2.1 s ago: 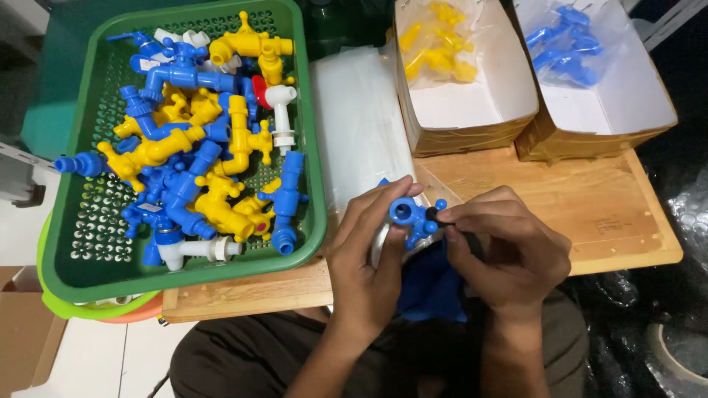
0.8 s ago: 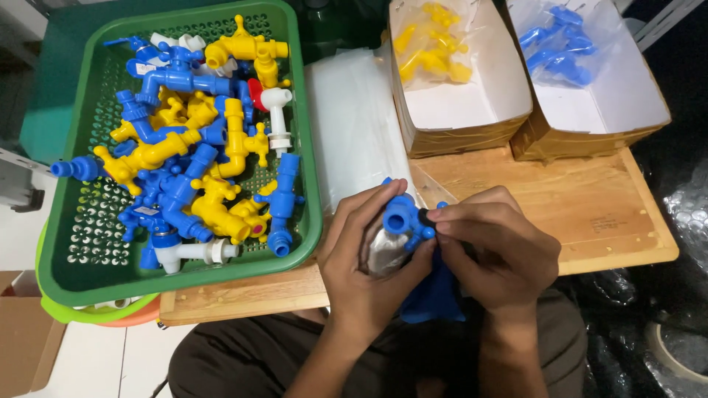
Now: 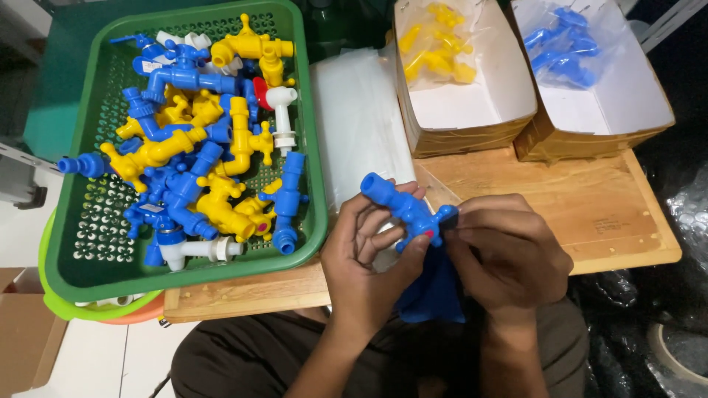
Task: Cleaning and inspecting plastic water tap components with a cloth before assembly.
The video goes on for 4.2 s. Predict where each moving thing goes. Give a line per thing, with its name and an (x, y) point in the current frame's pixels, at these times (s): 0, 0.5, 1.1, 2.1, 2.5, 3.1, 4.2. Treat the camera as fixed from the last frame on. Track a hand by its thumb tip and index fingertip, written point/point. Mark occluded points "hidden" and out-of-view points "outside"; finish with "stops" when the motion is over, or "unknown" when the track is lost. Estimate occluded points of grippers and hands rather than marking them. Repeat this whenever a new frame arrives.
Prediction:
blue plastic water tap: (407, 210) (416, 201) (420, 204) (414, 205) (422, 209) (412, 208) (422, 219)
left hand: (428, 240)/(394, 194) (419, 222)/(419, 173) (423, 224)/(427, 178) (420, 227)/(404, 170) (431, 232)/(413, 177) (425, 232)/(391, 172) (436, 245)/(406, 182)
right hand: (444, 223)/(459, 238) (441, 217)/(455, 223) (456, 216)/(459, 209) (449, 225)/(447, 212) (459, 226)/(452, 225) (442, 227)/(452, 233) (465, 238)/(453, 227)

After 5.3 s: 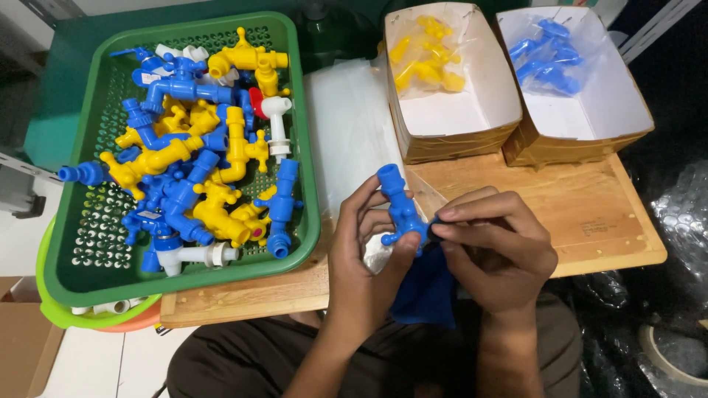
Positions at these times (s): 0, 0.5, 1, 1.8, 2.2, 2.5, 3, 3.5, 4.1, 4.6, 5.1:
left hand: (416, 236)/(379, 179) (418, 237)/(374, 181) (423, 242)/(384, 180) (410, 231)/(377, 175) (409, 231)/(378, 177) (418, 235)/(371, 178) (425, 237)/(371, 179) (417, 233)/(364, 182) (430, 244)/(392, 180) (432, 246)/(394, 179) (415, 237)/(377, 177)
right hand: (442, 230)/(440, 231) (438, 236)/(448, 236) (450, 236)/(450, 219) (432, 231)/(448, 229) (428, 239)/(441, 236) (430, 234)/(446, 233) (441, 227)/(452, 227) (426, 241)/(441, 237) (451, 220)/(463, 229) (462, 232)/(472, 235) (431, 244)/(460, 222)

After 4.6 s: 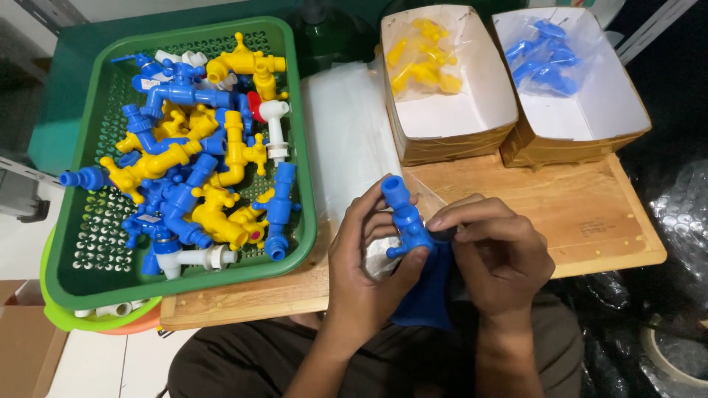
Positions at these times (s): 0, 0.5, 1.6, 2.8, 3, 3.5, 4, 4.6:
blue plastic water tap: (407, 221) (393, 216) (402, 216) (397, 219) (397, 220) (402, 223) (400, 221) (395, 219)
left hand: (426, 249)/(388, 182) (409, 240)/(371, 181) (411, 237)/(380, 182) (413, 241)/(375, 180) (418, 242)/(374, 179) (428, 247)/(383, 181) (422, 247)/(377, 181) (421, 246)/(373, 179)
right hand: (454, 235)/(465, 238) (425, 247)/(453, 225) (435, 241)/(460, 249) (443, 233)/(437, 229) (440, 233)/(440, 225) (451, 228)/(437, 224) (440, 227)/(432, 221) (466, 210)/(463, 209)

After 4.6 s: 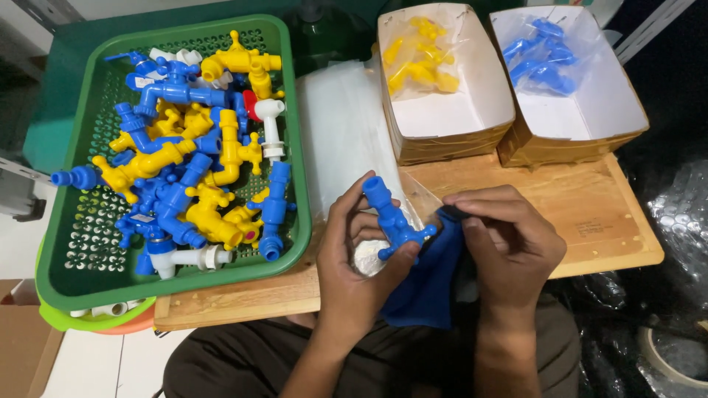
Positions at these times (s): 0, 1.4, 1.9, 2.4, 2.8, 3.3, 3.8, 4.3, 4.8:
left hand: (418, 246)/(370, 179) (408, 240)/(359, 179) (410, 239)/(355, 178) (407, 239)/(360, 180) (409, 239)/(359, 180) (407, 237)/(360, 181) (409, 240)/(361, 181) (403, 233)/(357, 177) (399, 233)/(353, 177)
right hand: (463, 210)/(460, 209) (431, 233)/(431, 230) (443, 224)/(443, 219) (430, 232)/(428, 228) (438, 222)/(435, 217) (429, 232)/(431, 233) (428, 233)/(426, 228) (430, 224)/(435, 222) (433, 222)/(440, 219)

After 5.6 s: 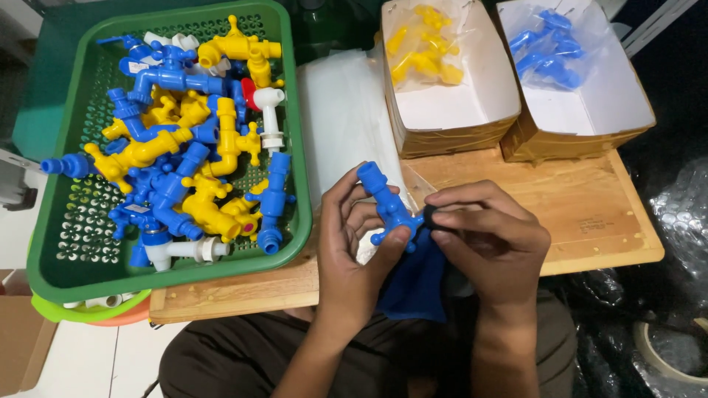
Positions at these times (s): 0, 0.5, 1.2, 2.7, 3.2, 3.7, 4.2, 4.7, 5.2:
blue plastic water tap: (391, 207) (391, 207) (408, 216) (409, 220) (397, 225) (405, 222) (398, 228) (404, 225) (400, 210)
dark blue cloth with black edge: (418, 273) (419, 273) (423, 277) (419, 282) (410, 290) (419, 280) stops
left hand: (406, 230)/(363, 171) (406, 229)/(360, 171) (427, 239)/(394, 174) (407, 233)/(408, 177) (376, 238)/(408, 175) (409, 241)/(403, 197) (414, 234)/(397, 214) (418, 242)/(400, 217) (423, 237)/(403, 208)
right hand: (430, 230)/(437, 220) (438, 223)/(447, 214) (446, 214)/(448, 207) (439, 232)/(441, 231) (419, 256)/(417, 251) (441, 229)/(446, 217) (444, 231)/(437, 225) (451, 222)/(450, 221) (443, 220)/(435, 228)

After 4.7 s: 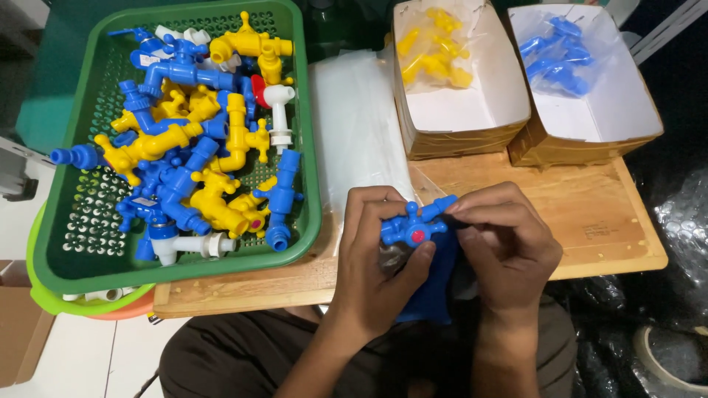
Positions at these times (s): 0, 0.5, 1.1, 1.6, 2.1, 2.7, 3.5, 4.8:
blue plastic water tap: (415, 223) (411, 208) (411, 210) (405, 208) (407, 199) stops
left hand: (429, 241)/(410, 216) (434, 236)/(415, 207) (431, 234)/(419, 207) (422, 232)/(411, 206) (420, 229)/(417, 197) (425, 230)/(418, 191) (426, 230)/(379, 156) (422, 226)/(372, 155)
right hand: (461, 222)/(460, 221) (453, 220)/(445, 227) (460, 218)/(454, 208) (449, 229)/(444, 226) (440, 226)/(444, 226) (456, 213)/(459, 215) (447, 222)/(439, 213) (475, 205)/(477, 202)

